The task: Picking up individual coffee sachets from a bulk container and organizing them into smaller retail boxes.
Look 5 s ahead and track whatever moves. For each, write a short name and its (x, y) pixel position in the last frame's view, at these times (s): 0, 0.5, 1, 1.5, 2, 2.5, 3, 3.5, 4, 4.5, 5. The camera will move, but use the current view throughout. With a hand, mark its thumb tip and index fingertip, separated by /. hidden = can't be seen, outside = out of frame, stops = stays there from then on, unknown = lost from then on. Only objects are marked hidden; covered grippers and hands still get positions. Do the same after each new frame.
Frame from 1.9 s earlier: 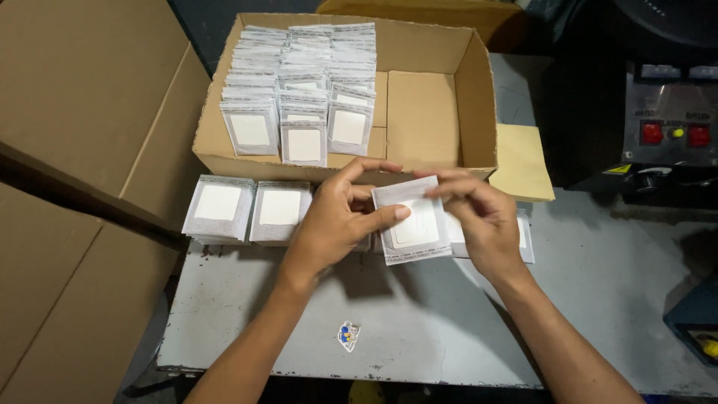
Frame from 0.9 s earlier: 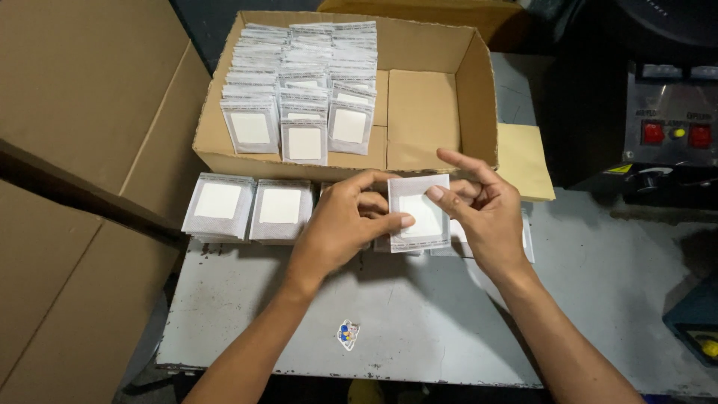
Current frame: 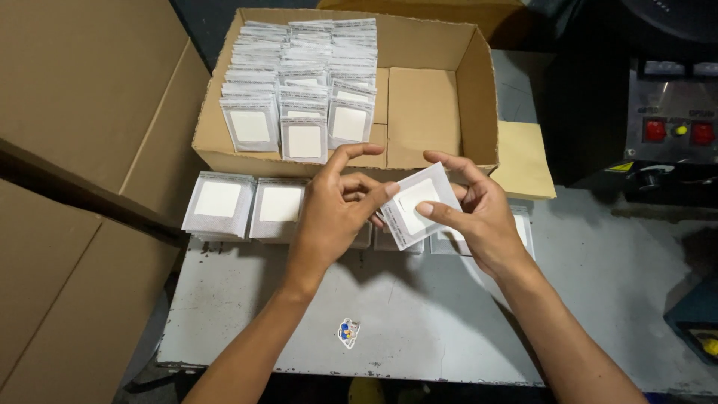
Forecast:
white coffee sachet: (421, 205) (416, 208) (401, 195) (408, 196) (414, 198) (411, 188) (409, 190) (429, 172) (417, 223) (404, 219) (402, 220)
left hand: (397, 189)/(380, 150) (394, 192)/(389, 159) (391, 190)/(369, 148) (402, 214)/(383, 155) (402, 217)/(389, 159) (405, 233)/(392, 162) (391, 190)/(388, 168) (391, 217)/(390, 164) (383, 195)/(380, 164) (379, 214)/(386, 200) (378, 216)/(388, 197)
right hand: (418, 215)/(428, 155) (430, 190)/(421, 187) (420, 196)/(416, 194) (430, 193)/(430, 191) (430, 192)/(433, 188) (425, 196)/(426, 180) (428, 191)/(426, 175) (448, 181)/(451, 172) (441, 213)/(434, 217) (423, 214)/(420, 210) (421, 218)/(426, 204)

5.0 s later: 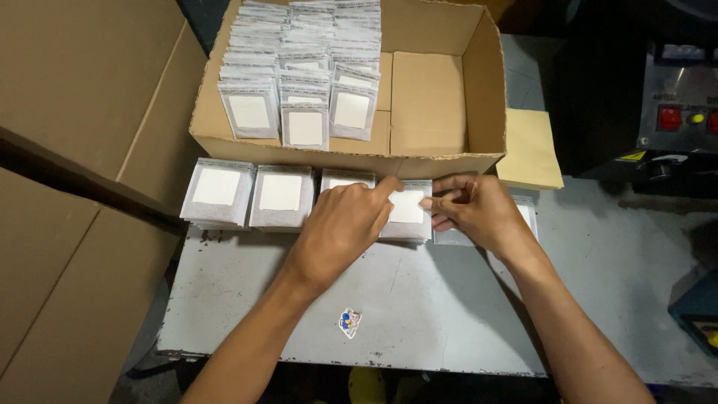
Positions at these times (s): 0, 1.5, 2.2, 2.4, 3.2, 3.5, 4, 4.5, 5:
white coffee sachet: (352, 112) (352, 112) (352, 112) (352, 112) (352, 112) (352, 112) (352, 112) (349, 118) (358, 89)
left hand: (381, 205)/(391, 185) (383, 186)/(392, 173) (389, 191)/(393, 178) (389, 191)/(393, 175) (306, 132)/(303, 119) (288, 133)/(295, 121) (270, 131)/(284, 117) (273, 131)/(289, 118) (286, 131)/(294, 115)
right hand: (425, 207)/(430, 193) (409, 243)/(395, 202) (402, 244)/(392, 211) (402, 242)/(393, 211) (460, 161)/(454, 154) (459, 159)/(456, 155) (380, 103)/(380, 107) (367, 116)/(370, 118) (380, 95)/(379, 91)

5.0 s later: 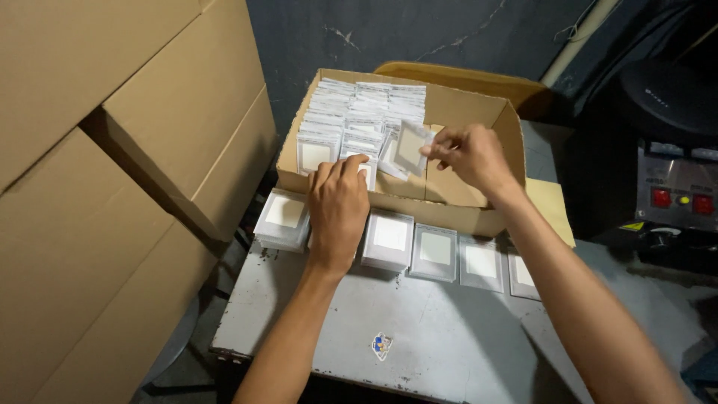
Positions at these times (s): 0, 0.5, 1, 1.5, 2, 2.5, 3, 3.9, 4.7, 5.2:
white coffee sachet: (411, 148) (432, 207) (453, 238) (460, 243) (458, 247) (451, 238) (450, 218) (461, 220) (453, 207) (462, 220)
left hand: (362, 172)/(369, 161) (429, 194)/(420, 189) (456, 222)/(452, 217) (462, 219)/(459, 223) (453, 219)/(458, 227) (447, 211)/(450, 217) (450, 211)/(441, 216) (463, 244)/(450, 229) (448, 210)/(441, 211) (447, 208)/(447, 219)
right hand: (431, 154)/(430, 151) (450, 220)/(453, 218) (473, 219)/(473, 212) (466, 224)/(463, 223) (459, 230)/(463, 222) (478, 215)/(472, 214) (472, 217)/(467, 216) (475, 223)/(479, 215) (465, 226)/(469, 204) (462, 223)/(464, 215)

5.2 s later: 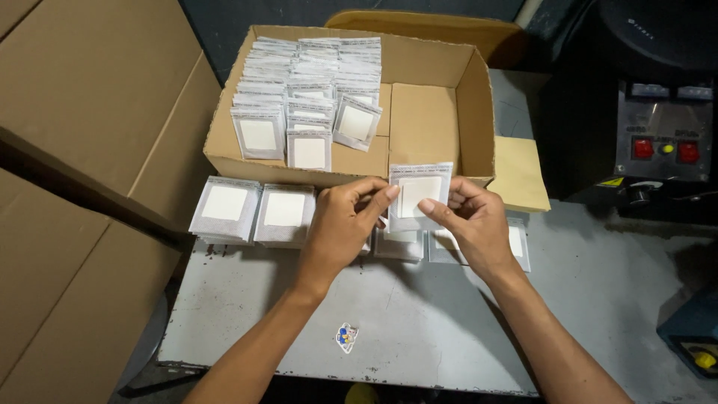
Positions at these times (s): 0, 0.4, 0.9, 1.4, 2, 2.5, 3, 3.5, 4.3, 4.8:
white coffee sachet: (420, 196) (425, 192) (419, 196) (413, 204) (418, 204) (408, 216) (413, 229) (415, 217) (410, 196) (409, 192)
left hand: (396, 187)/(399, 200) (405, 202)/(398, 201) (410, 202)/(398, 199) (401, 198)/(391, 203) (386, 176)/(394, 198) (400, 202)/(391, 168) (404, 204)/(404, 207) (402, 202)/(399, 205) (401, 216)/(389, 176) (399, 223)/(390, 175)
right hand: (416, 203)/(420, 192) (430, 201)/(434, 191) (423, 200)/(426, 195) (414, 208)/(417, 196) (424, 210)/(429, 197) (438, 192)/(436, 172) (418, 209)/(427, 173) (436, 193)/(436, 166) (421, 206)/(433, 167) (415, 221)/(434, 160)

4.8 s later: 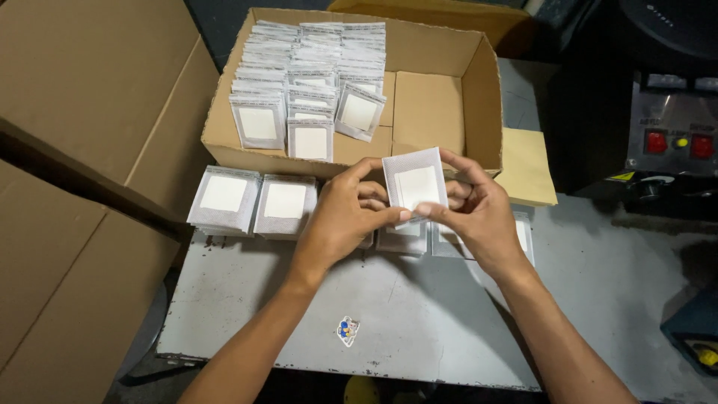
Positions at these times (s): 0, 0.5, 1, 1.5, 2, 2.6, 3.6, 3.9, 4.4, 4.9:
white coffee sachet: (415, 185) (410, 181) (410, 177) (414, 207) (397, 202) (412, 185) (419, 187) (431, 181) (415, 223) (404, 219)
left hand: (405, 218)/(395, 167) (393, 206)/(384, 154) (393, 207)/(383, 150) (389, 204)/(395, 174) (405, 206)/(385, 142) (402, 206)/(389, 172) (393, 181)/(391, 179) (391, 178)/(386, 177) (384, 206)/(387, 194) (380, 209)/(383, 204)
right hand: (421, 215)/(441, 153) (421, 208)/(431, 152) (424, 205)/(426, 174) (432, 193)/(432, 193) (415, 215)/(416, 199) (426, 194)/(430, 174) (436, 188)/(441, 169) (447, 186)/(469, 144) (433, 226)/(428, 209) (421, 222)/(417, 211)

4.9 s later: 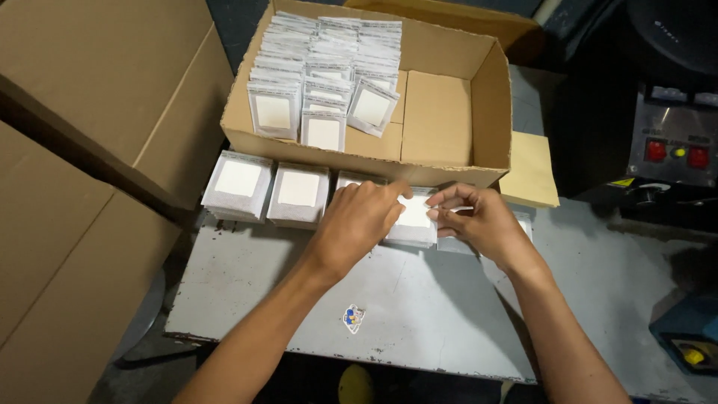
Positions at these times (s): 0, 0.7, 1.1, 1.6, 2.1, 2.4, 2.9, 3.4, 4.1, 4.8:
white coffee sachet: (372, 108) (372, 108) (372, 108) (372, 108) (372, 108) (372, 108) (372, 108) (372, 108) (376, 101) (439, 182)
left hand: (396, 200)/(398, 197) (397, 207)/(404, 202) (398, 208)/(404, 202) (410, 188)/(416, 174) (400, 172)/(411, 160) (368, 141)/(378, 131) (337, 153)/(345, 104) (336, 149)/(346, 113) (340, 150)/(349, 120) (426, 179)/(417, 163)
right hand: (433, 216)/(429, 205) (434, 219)/(435, 208) (435, 219)/(436, 209) (415, 235)/(410, 211) (418, 208)/(419, 193) (462, 176)/(460, 180) (469, 157)/(467, 163) (419, 117)/(410, 102) (398, 97)/(394, 91) (471, 161)/(464, 158)

